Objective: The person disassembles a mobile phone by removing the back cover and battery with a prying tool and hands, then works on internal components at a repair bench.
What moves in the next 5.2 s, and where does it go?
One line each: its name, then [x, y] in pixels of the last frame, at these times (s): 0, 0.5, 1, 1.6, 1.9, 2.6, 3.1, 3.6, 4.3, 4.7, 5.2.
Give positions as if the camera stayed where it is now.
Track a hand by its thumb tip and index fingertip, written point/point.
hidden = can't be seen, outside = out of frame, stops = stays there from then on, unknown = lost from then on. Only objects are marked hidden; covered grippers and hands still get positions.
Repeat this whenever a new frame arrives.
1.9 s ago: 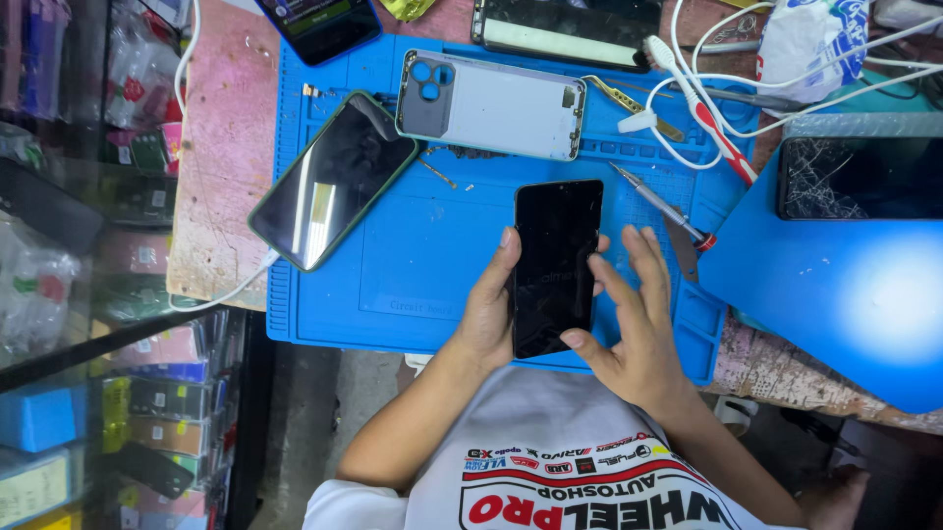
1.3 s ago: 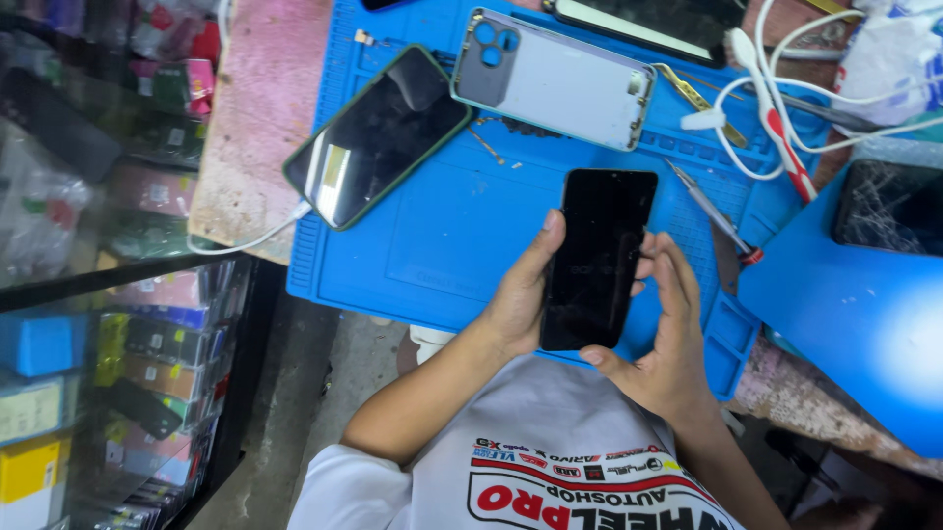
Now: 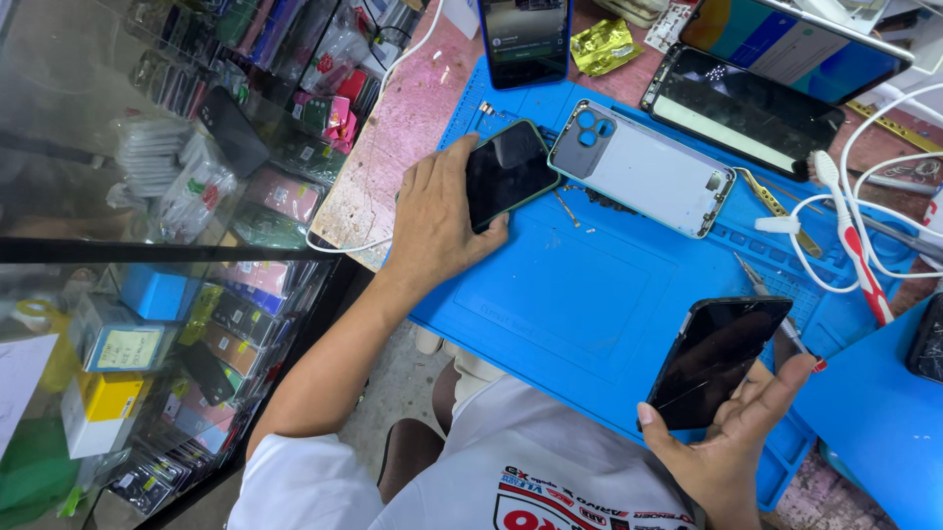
black realme phone: [715, 362] [724, 361] [716, 358] [708, 347] [704, 347] [714, 358] [715, 360] [707, 354] [736, 355] [719, 312] [702, 289]
phone in green case: [489, 180] [483, 184] [489, 182] [496, 173] [494, 173] [449, 155] [458, 169] [492, 159] [497, 151] stops
white charging cable: [346, 249] [346, 249] [346, 249] [346, 249] [346, 249] [375, 264] [383, 271] [375, 232] stops
left hand: [502, 220]/[468, 132] [481, 239]/[439, 135] [477, 238]/[442, 146] [477, 224]/[443, 136] [477, 224]/[441, 130] [394, 161]/[455, 173] [399, 160]/[473, 181] [487, 211]/[450, 133] [519, 258]/[489, 194] [669, 286]/[728, 302] [652, 266]/[718, 285]
right hand: [645, 411]/[811, 361] [651, 411]/[816, 360] [646, 405]/[813, 354] [641, 396]/[806, 347] [639, 396]/[802, 347] [650, 405]/[812, 355] [651, 406]/[815, 359] [644, 400]/[804, 354] [657, 392]/[835, 355] [666, 377]/[828, 309] [661, 418]/[692, 375]

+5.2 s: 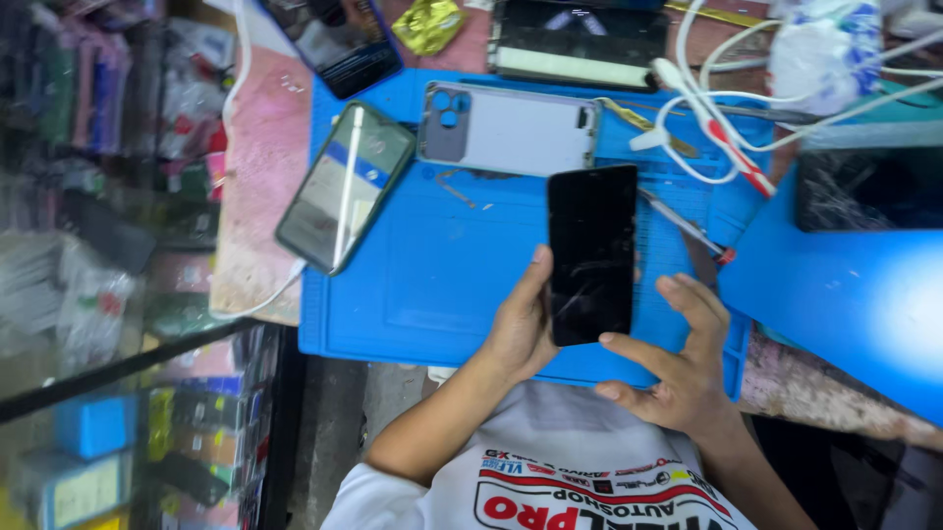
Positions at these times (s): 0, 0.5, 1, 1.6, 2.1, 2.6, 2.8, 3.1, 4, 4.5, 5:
black realme phone: [592, 255] [614, 274] [609, 271] [612, 273] [603, 280] [615, 238] [554, 173] [533, 134] [565, 141] stops
black phone with shattered screen: [877, 187] [877, 187] [877, 187] [877, 187] [877, 187] [877, 187] [877, 187] [877, 187] [899, 215] [755, 304] [604, 288]
white charging cable: hidden hidden hidden hidden outside outside outside outside outside [926, 333] outside
left hand: [541, 249]/[606, 245] [565, 267]/[609, 262] [561, 259]/[613, 260] [556, 255]/[605, 264] [617, 309]/[601, 248] [593, 301]/[587, 184] [529, 223]/[568, 112] [497, 186]/[549, 69] [894, 270]/outside [747, 363]/[833, 258] [607, 343]/[646, 259]
right hand: [594, 387]/[608, 337] [659, 343]/[695, 285] [657, 320]/[680, 276] [632, 312]/[645, 281] [627, 327]/[641, 289] [637, 347]/[640, 301] [631, 346]/[633, 305] [686, 388]/[689, 354] outside [866, 325]/[872, 301] [901, 298]/outside

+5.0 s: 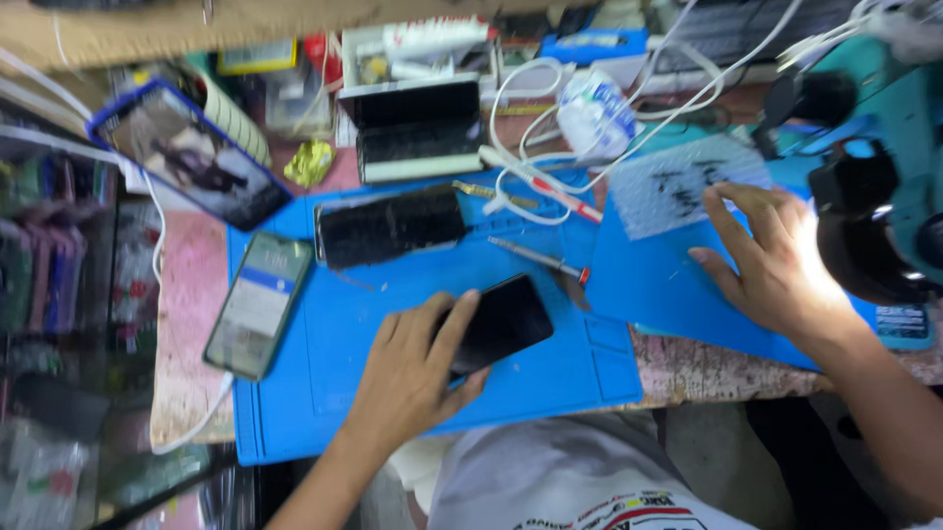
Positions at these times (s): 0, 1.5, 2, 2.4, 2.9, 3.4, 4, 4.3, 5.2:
black realme phone: [390, 225] [390, 225] [390, 225] [390, 225] [396, 246] [437, 198] [401, 268] [413, 261] [428, 243]
light blue phone back cover: hidden hidden hidden hidden [424, 269] [458, 232] hidden hidden hidden
black phone with shattered screen: [479, 330] [480, 323] [484, 335] [624, 338] [635, 338] [641, 336] [636, 341] [642, 339] [644, 332]
white charging cable: [718, 191] [697, 206] [697, 206] [697, 206] [697, 206] hidden hidden hidden hidden
left hand: [484, 375]/[472, 295] [468, 337]/[489, 300] [465, 340]/[443, 311] [494, 343]/[472, 296] [390, 289]/[377, 216] [411, 244]/[403, 165] [401, 314]/[376, 237] [415, 304]/[388, 231] [392, 279]/[389, 271]
right hand: [692, 261]/[703, 202] [526, 350]/[516, 313] [534, 353]/[523, 321] [624, 348]/[622, 321] [633, 342]/[633, 321] [640, 340]/[639, 323] [633, 343]/[636, 331] [637, 341]/[641, 329] [646, 331]/[646, 318]

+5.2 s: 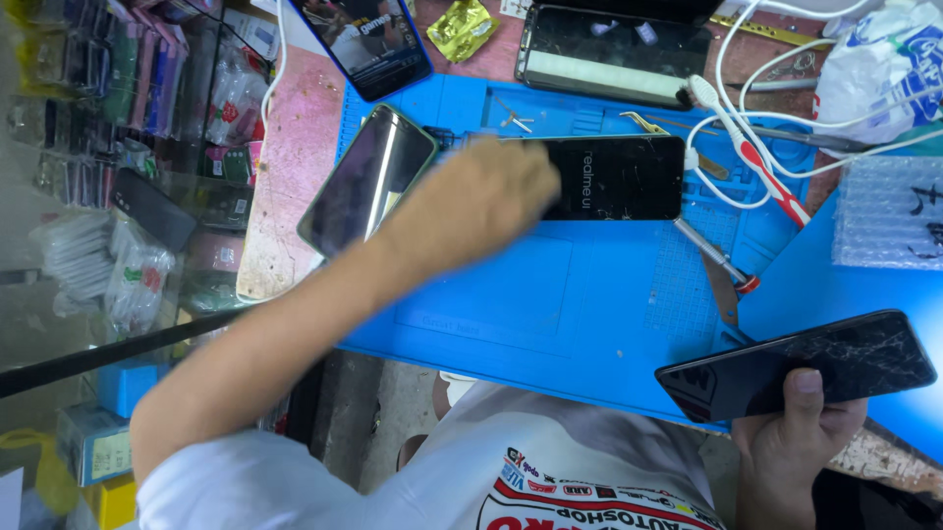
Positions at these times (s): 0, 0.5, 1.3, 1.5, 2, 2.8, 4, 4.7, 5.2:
black realme phone: [586, 178] [577, 180] [546, 134] stops
black phone with shattered screen: [790, 367] [787, 368] [710, 345] [650, 343] [698, 340] [691, 351] [680, 363] [674, 344] [673, 341]
metal SIM ejector pin: [513, 118] [513, 118] [513, 118] [538, 282] [568, 326] hidden [518, 284] [516, 278] [515, 274]
left hand: [525, 206]/[526, 197] [521, 223]/[547, 131] [527, 263]/[537, 221] [526, 285]/[530, 273] [570, 338]/[564, 330] [524, 290]/[521, 276] [519, 119]/[507, 114] [561, 285]/[572, 255] [510, 276]/[514, 261]
right hand: [804, 375]/[807, 358] [800, 373]/[796, 355] [707, 347]/[718, 330] [648, 334]/[664, 286] [697, 322]/[728, 280] [701, 330]/[689, 271] [684, 339]/[693, 280] [673, 324]/[690, 277] [669, 322]/[694, 278]

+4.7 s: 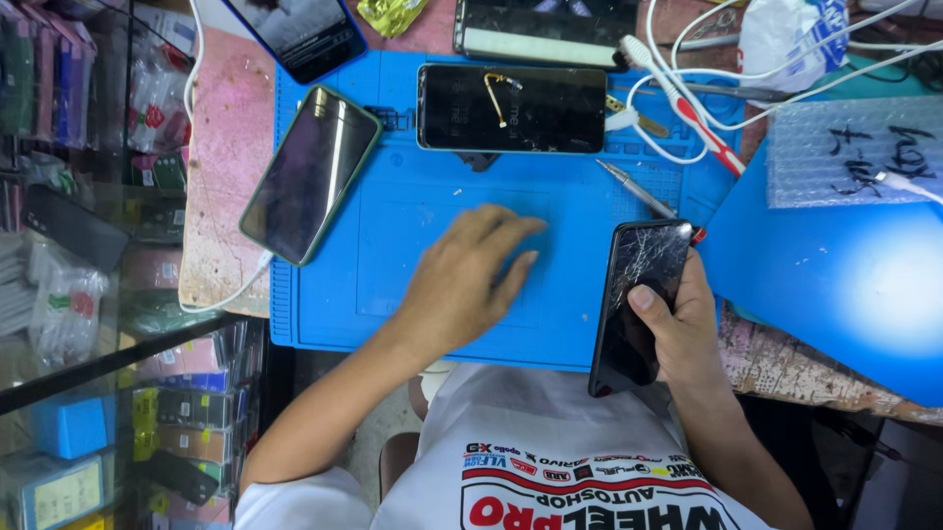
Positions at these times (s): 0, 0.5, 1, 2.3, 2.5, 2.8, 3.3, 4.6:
black phone with shattered screen: [639, 306] [638, 304] [643, 300] [671, 313] [670, 312] [671, 311] [663, 307] [631, 293]
metal SIM ejector pin: [483, 258] [482, 254] [546, 254] [647, 248] [649, 244] [655, 257] [647, 260] hidden
left hand: [529, 260]/[536, 228] [476, 258]/[479, 242] [544, 263]/[541, 250] [630, 249]/[636, 232] [636, 252]/[639, 235] [641, 263]/[643, 249] [638, 267]/[638, 255] [386, 219]/[389, 159]
right hand: [638, 287]/[648, 241] [633, 286]/[652, 242] [643, 279]/[654, 226] [690, 270]/[634, 235] [689, 270]/[633, 233] [691, 265]/[628, 230] [686, 265]/[637, 234] [622, 280]/[647, 236]

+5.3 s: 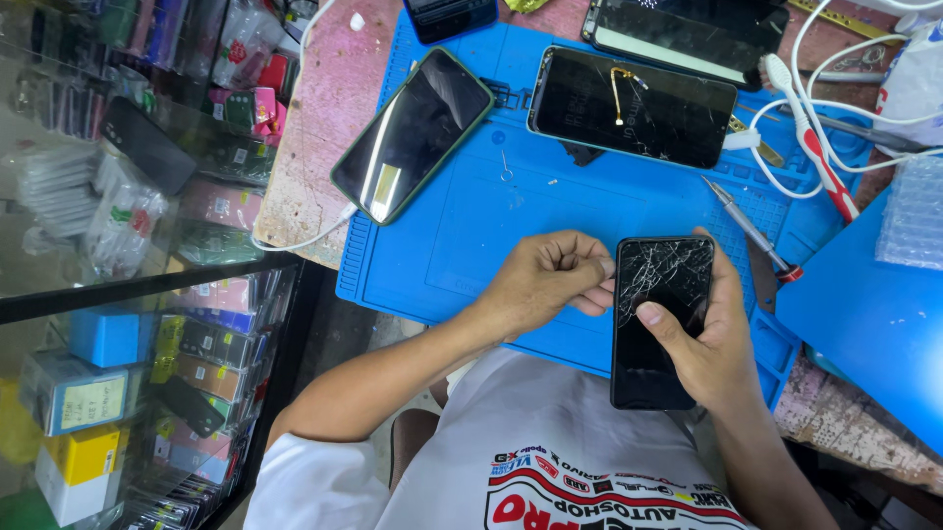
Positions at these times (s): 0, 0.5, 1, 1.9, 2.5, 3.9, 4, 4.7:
black phone with shattered screen: [662, 322] [718, 306] [647, 299] [621, 240] [647, 234] [658, 250] [665, 248] [621, 283]
black SIM card tray: [613, 275] [537, 177] [548, 166] stops
left hand: [604, 265]/[611, 270] [520, 177]/[513, 188] [654, 281]/[637, 221] [669, 257]/[605, 148] [684, 264]/[623, 142] [683, 294]/[649, 169] [686, 294]/[650, 168] [650, 325]/[679, 213]
right hand: [646, 307]/[695, 235] [738, 283]/[771, 243] [613, 372]/[655, 317] [642, 334]/[644, 291] [646, 306]/[647, 294] [697, 270]/[699, 252] [704, 269]/[710, 237] [700, 324]/[693, 305]

